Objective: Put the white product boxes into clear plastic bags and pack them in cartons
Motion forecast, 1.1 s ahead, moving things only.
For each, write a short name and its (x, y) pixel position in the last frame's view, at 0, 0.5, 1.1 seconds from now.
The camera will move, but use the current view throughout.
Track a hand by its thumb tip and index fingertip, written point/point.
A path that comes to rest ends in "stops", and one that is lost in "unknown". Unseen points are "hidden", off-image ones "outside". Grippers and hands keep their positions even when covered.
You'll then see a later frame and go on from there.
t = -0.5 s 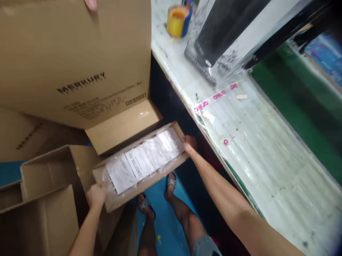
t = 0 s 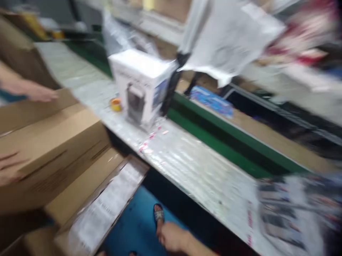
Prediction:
right hand: (154, 225)/(156, 225) outside outside

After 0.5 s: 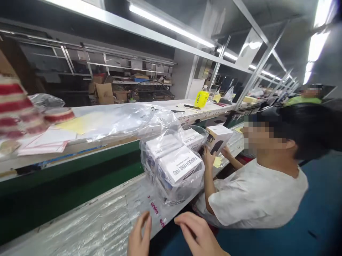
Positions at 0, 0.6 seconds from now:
white product box in clear bag: (181, 176) (180, 165)
left hand: (148, 208)/(148, 203) (169, 152)/(168, 158)
right hand: (182, 224)/(174, 225) (177, 176)/(174, 163)

